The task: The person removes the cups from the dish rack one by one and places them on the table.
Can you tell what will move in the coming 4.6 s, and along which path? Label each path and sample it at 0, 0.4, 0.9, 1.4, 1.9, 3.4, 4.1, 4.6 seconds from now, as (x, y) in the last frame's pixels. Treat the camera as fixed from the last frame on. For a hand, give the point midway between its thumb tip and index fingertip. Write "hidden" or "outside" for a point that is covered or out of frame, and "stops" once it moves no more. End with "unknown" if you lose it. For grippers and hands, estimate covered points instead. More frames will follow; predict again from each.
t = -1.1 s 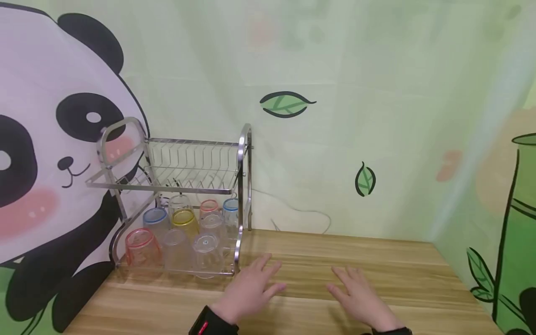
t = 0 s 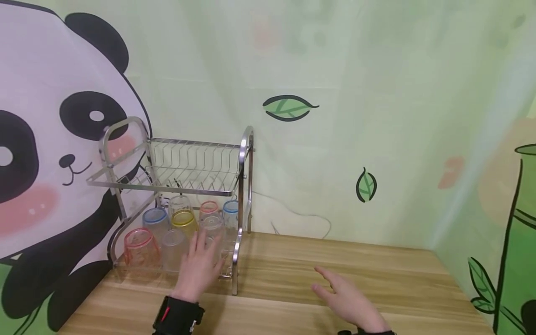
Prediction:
clear glass cup: (208, 255) (207, 256) (207, 254) (204, 252) (227, 250) (277, 281) (288, 263) (287, 250)
left hand: (224, 240) (221, 242) (220, 242) (217, 238) (232, 237) (272, 273) (240, 251) (202, 236)

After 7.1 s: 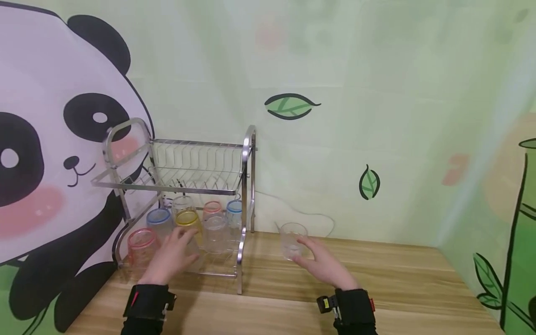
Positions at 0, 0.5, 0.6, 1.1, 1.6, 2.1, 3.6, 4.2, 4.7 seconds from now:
frosted glass cup: (187, 252) (186, 253) (185, 252) (192, 245) (224, 248) (262, 256) (294, 285) (323, 267) (329, 249)
left hand: (201, 237) (200, 236) (197, 236) (202, 226) (228, 231) (259, 243) (258, 263) (224, 225) (228, 219)
right hand: (289, 240) (288, 253) (284, 254) (271, 257) (264, 248) (271, 237) (286, 254) (306, 245) (312, 234)

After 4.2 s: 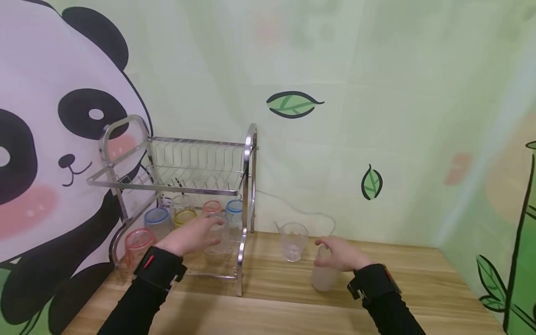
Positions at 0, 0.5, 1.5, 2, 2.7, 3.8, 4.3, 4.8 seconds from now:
frosted glass cup: (326, 269) (331, 250) (320, 244) stops
clear glass cup: (216, 235) (216, 235) (218, 236) (219, 236) (217, 235) (216, 237) (244, 238) (286, 248)
left hand: (224, 226) (228, 219) (227, 223) (228, 224) (224, 225) (209, 223) (233, 223) (272, 232)
right hand: (308, 246) (313, 235) (301, 232) (301, 226) (309, 215) (294, 240) (293, 236) (293, 225)

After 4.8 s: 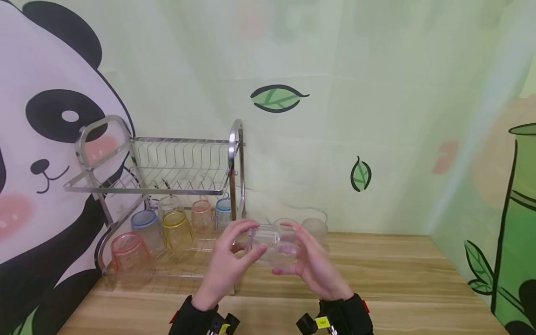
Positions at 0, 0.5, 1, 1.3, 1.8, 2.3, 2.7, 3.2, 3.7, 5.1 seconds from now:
clear glass cup: (273, 246) (278, 251) (281, 258) (291, 280) (329, 291) (349, 258) (343, 243) stops
pink glass mug: (132, 257) (132, 257) (132, 257) (132, 257) (132, 257) (132, 257) (131, 255) (132, 256) (132, 256) (154, 248)
left hand: (261, 230) (272, 242) (276, 252) (278, 268) (209, 253) (147, 237) (145, 237) (147, 240) (148, 241) (167, 235)
right hand: (282, 221) (281, 230) (283, 238) (293, 254) (313, 268) (326, 245) (323, 230) (318, 232) (317, 229) (333, 208)

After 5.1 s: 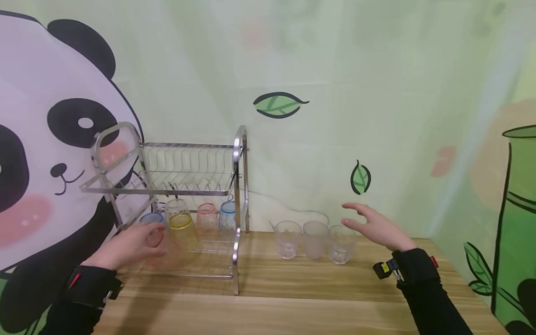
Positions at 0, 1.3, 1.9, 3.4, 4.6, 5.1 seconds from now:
pink glass mug: (162, 248) (258, 248) (282, 262) (337, 280) (374, 248) (369, 249)
left hand: (174, 235) (247, 234) (272, 249) (294, 281) (185, 217) (183, 220)
right hand: (334, 210) (282, 234) (286, 240) (322, 261) (350, 234) (347, 236)

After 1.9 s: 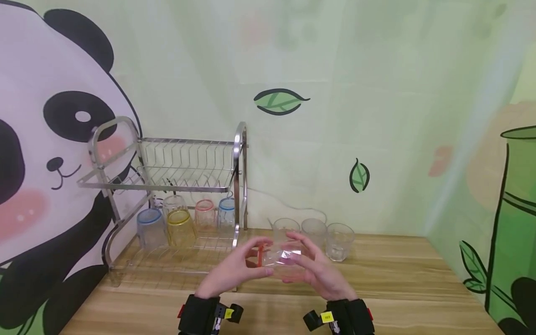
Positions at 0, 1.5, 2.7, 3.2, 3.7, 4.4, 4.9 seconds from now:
pink glass mug: (281, 260) (336, 277) (372, 246) (367, 248) stops
left hand: (271, 247) (292, 278) (183, 214) (181, 216) (186, 216) (191, 217) (193, 211)
right hand: (284, 238) (320, 259) (348, 233) (345, 234) (344, 233) (345, 228) (346, 213)

